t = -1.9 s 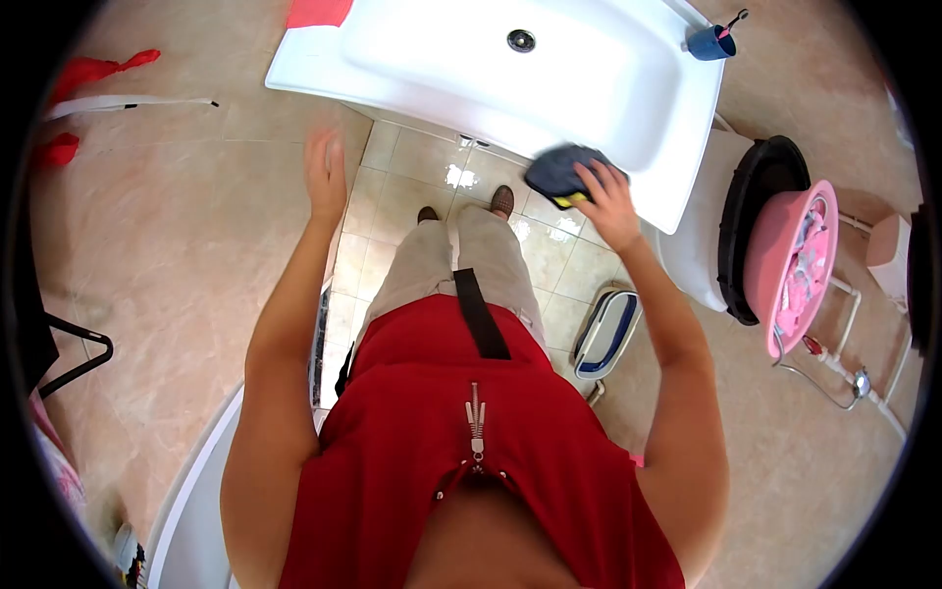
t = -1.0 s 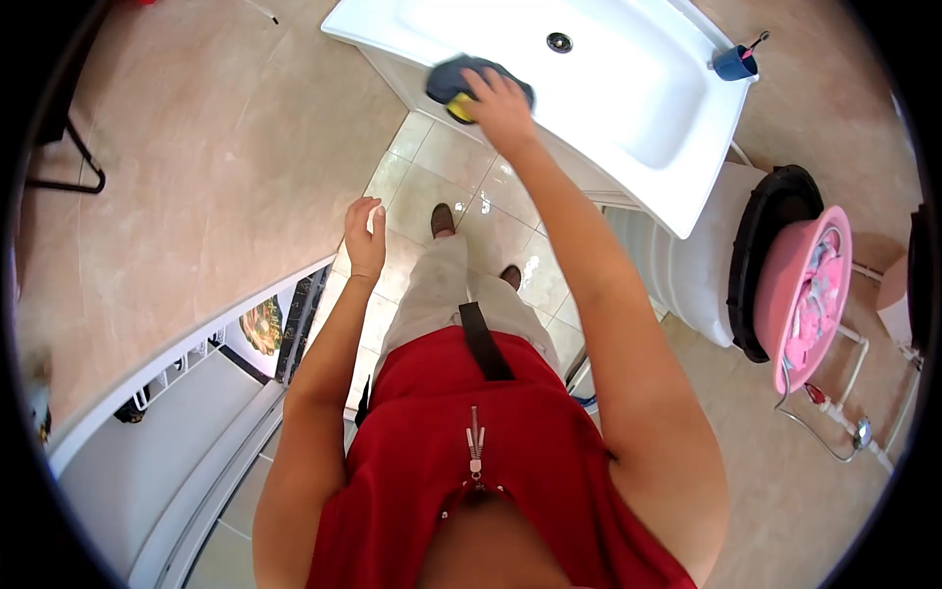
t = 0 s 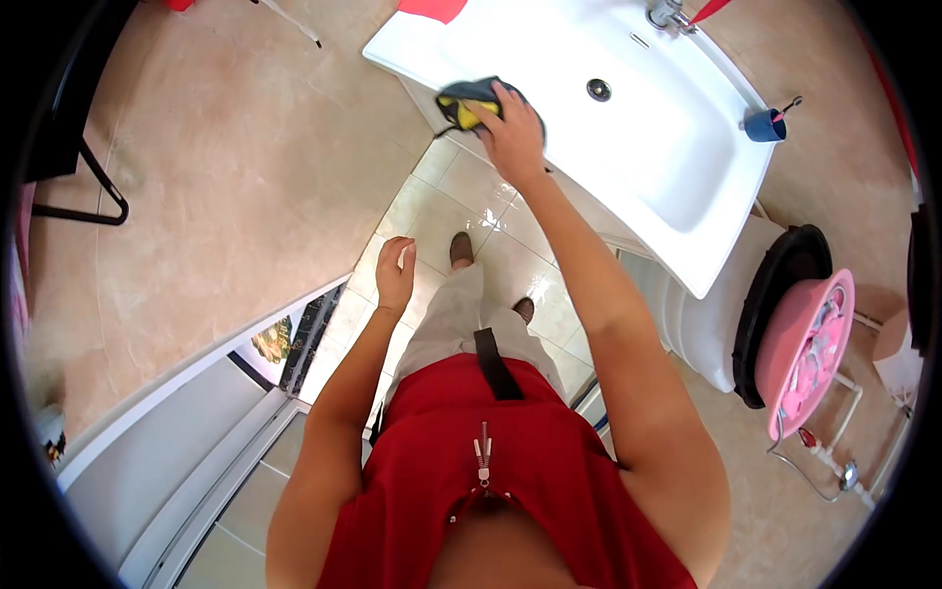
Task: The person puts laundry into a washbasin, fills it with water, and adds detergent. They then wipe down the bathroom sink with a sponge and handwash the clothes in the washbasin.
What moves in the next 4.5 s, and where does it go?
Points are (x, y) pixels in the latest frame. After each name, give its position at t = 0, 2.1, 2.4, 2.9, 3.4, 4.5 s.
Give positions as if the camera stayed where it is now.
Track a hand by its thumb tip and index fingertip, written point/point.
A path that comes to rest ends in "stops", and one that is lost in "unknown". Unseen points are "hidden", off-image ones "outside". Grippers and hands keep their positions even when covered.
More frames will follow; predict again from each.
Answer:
dark gray and yellow cleaning cloth: (483, 107) (654, 361) (657, 362) (669, 272) (614, 188) (648, 149)
left hand: (412, 247)/(412, 242) (602, 337)/(600, 326) (572, 313)/(568, 305) (535, 239)/(533, 234) (466, 189)/(469, 191) (493, 60)/(485, 55)
right hand: (484, 130)/(472, 103) (670, 367)/(674, 359) (669, 373)/(671, 366) (698, 290)/(705, 273) (593, 211)/(610, 174) (625, 145)/(643, 136)

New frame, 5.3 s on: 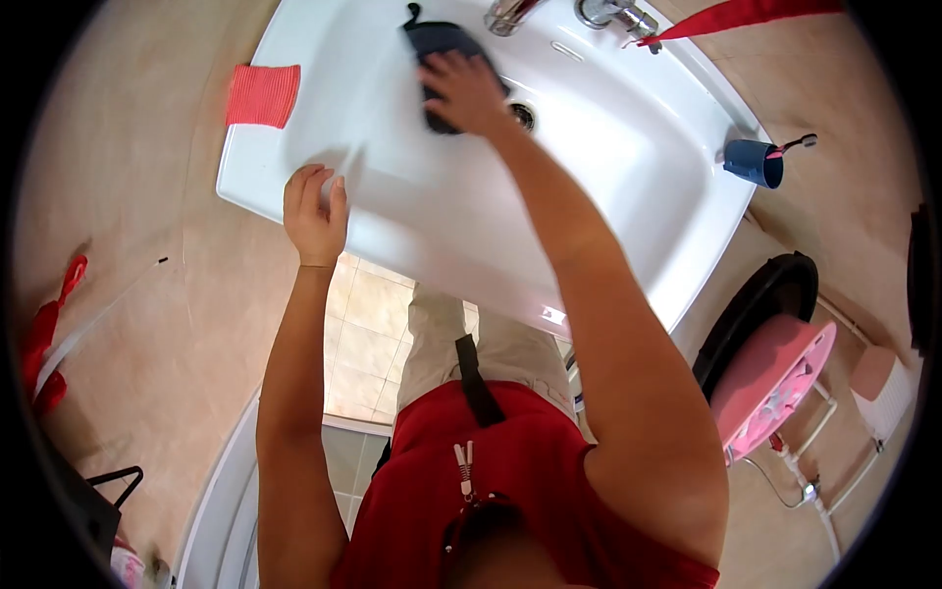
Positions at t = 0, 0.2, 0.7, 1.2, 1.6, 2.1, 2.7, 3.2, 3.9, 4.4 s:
dark gray and yellow cleaning cloth: (450, 71) (544, 110) (458, 139) (439, 215) (545, 248) (423, 164) (574, 129) (444, 172) (604, 323) (603, 206)
right hand: (428, 108)/(419, 76) (525, 140)/(524, 102) (436, 171)/(422, 144) (436, 235)/(420, 205) (522, 251)/(518, 230) (386, 165)/(389, 148) (574, 153)/(583, 123) (452, 196)/(435, 179) (603, 342)/(606, 314) (583, 222)/(587, 208)

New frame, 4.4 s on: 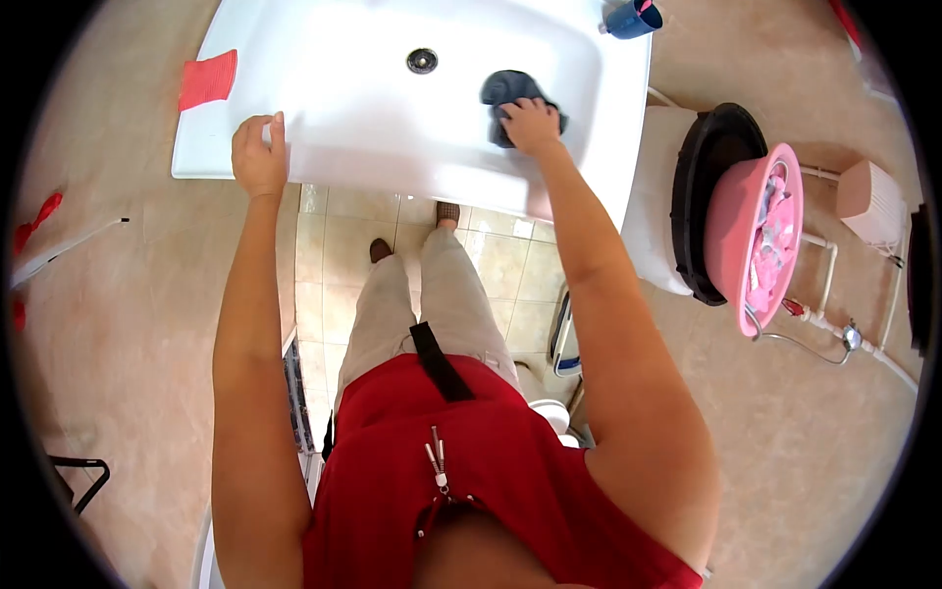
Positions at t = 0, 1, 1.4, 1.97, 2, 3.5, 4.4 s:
dark gray and yellow cleaning cloth: (517, 103) (483, 192) (389, 163) (415, 167) (393, 163) (224, 207) (442, 220)
left hand: (280, 116)/(269, 121) (263, 139)/(276, 129) (244, 192)/(257, 176) (238, 335)/(244, 324) (241, 336)/(247, 325) (186, 221)/(184, 210) (435, 230)/(429, 212)
right hand: (504, 122)/(504, 112) (462, 219)/(475, 202) (398, 211)/(386, 194) (399, 205)/(376, 177) (375, 201)/(352, 175) (337, 194)/(338, 160) (569, 224)/(580, 198)

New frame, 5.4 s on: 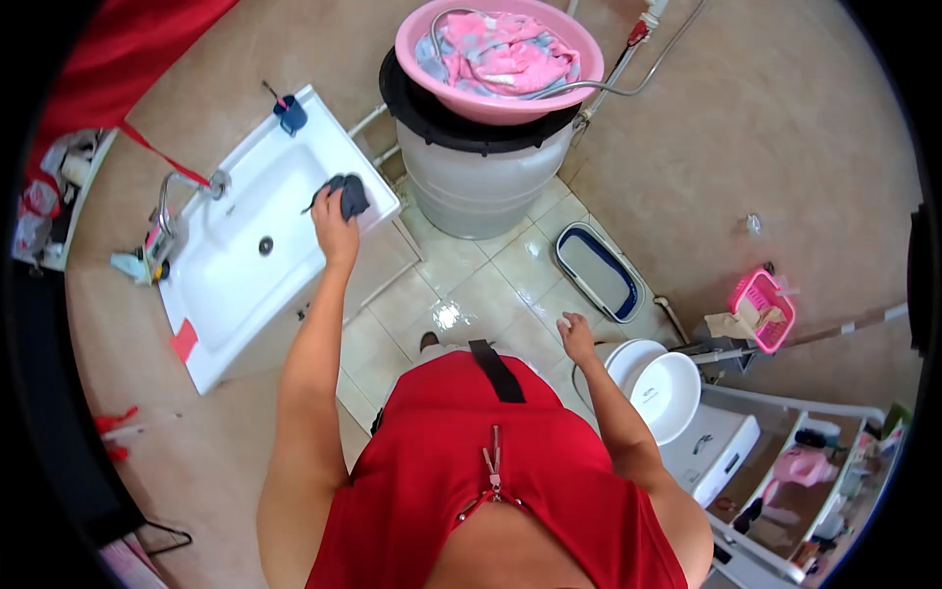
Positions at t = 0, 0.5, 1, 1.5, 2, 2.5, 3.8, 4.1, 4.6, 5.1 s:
dark gray and yellow cleaning cloth: (344, 196) (273, 250) (288, 240) stops
pink and blue fleece garment: (497, 54) (497, 54) (497, 54) (505, 65) (498, 81) (494, 89) (496, 82) (498, 83) (503, 69) (502, 77)
flexible metal shower hose: (586, 84) (586, 84) (586, 84) (586, 84) (586, 84) (586, 84) (534, 84) (540, 48) (539, 45) (541, 57)
left hand: (348, 214)/(339, 190) (284, 240)/(270, 230) (436, 66)/(428, 38) (507, 31)/(505, 11) (507, 56)/(510, 40) (511, 50)/(512, 40) (463, 41)/(460, 40) (476, 15)/(471, 15) (475, 15)/(473, 13) (478, 27)/(478, 25)
right hand: (557, 322)/(564, 313) (521, 308)/(531, 291) (559, 73)/(574, 53) (538, 24)/(548, 15) (517, 56)/(525, 44) (521, 53)/(528, 53) (492, 47)/(498, 44) (499, 38)/(499, 40) (480, 36)/(479, 40) (475, 50)/(478, 49)

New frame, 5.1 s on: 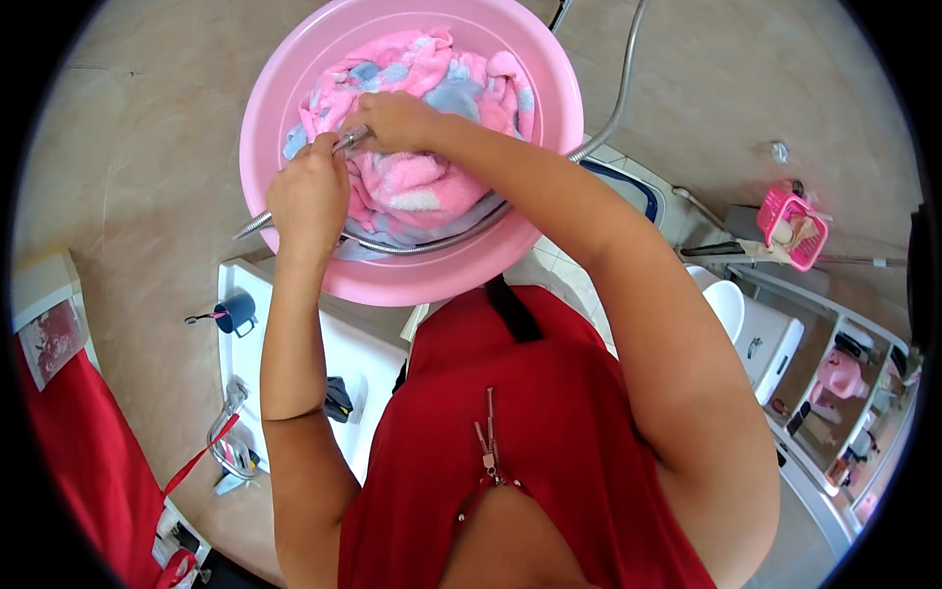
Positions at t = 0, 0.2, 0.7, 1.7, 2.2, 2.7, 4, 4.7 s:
pink and blue fleece garment: (417, 143) (415, 144) (410, 140) (401, 147) (401, 142) (406, 148) (401, 151) (393, 152)
flexible metal shower hose: (486, 225) (482, 225) (541, 159) (559, 152) (554, 155) stops
left hand: (335, 154)/(332, 140) (337, 150)/(334, 136) (351, 156)/(342, 149) (359, 178)/(346, 164) (351, 188)/(337, 174) (361, 182)/(348, 174) (373, 183)/(359, 172) (365, 191)/(350, 183)
right hand: (356, 146)/(357, 131) (370, 120)/(371, 108) (372, 162)/(346, 140) (350, 112)/(341, 101) (395, 138)/(384, 119) (386, 148)/(383, 137) (405, 138)/(388, 130) (423, 110)/(399, 102)

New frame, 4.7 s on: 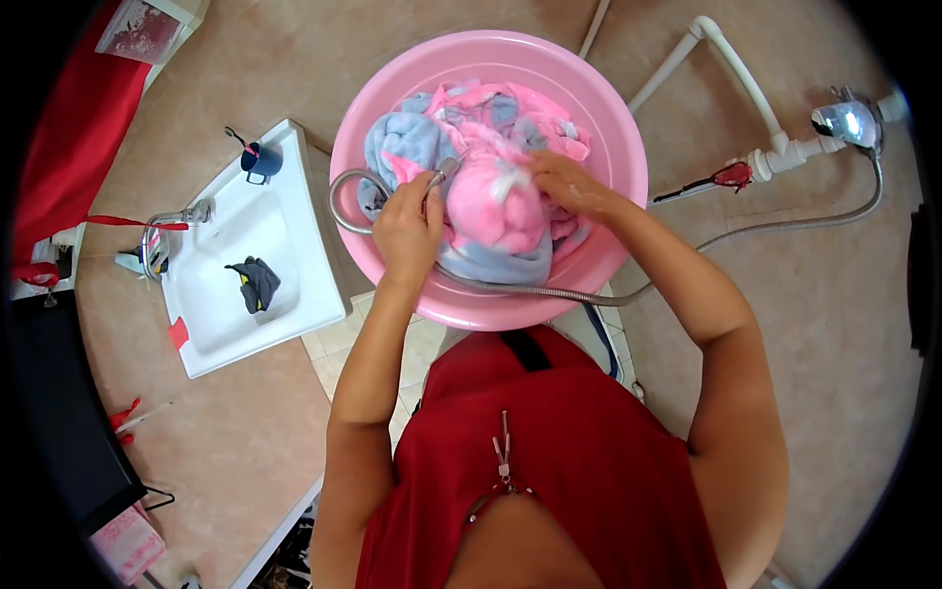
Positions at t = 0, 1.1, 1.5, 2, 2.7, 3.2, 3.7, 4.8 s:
left hand: (435, 192)/(431, 177) (433, 195)/(430, 181) (435, 194)/(432, 178) (441, 198)/(441, 183) (516, 174)/(515, 147) (542, 179)/(530, 165) (530, 188)/(505, 195) (549, 159)/(538, 153)
right hand: (521, 177)/(513, 154) (551, 144)/(534, 126) (457, 182)/(467, 158) (469, 127)/(470, 120) (529, 101)/(519, 94) (538, 98)/(541, 95) (526, 111)/(539, 101) (534, 103)/(527, 93)

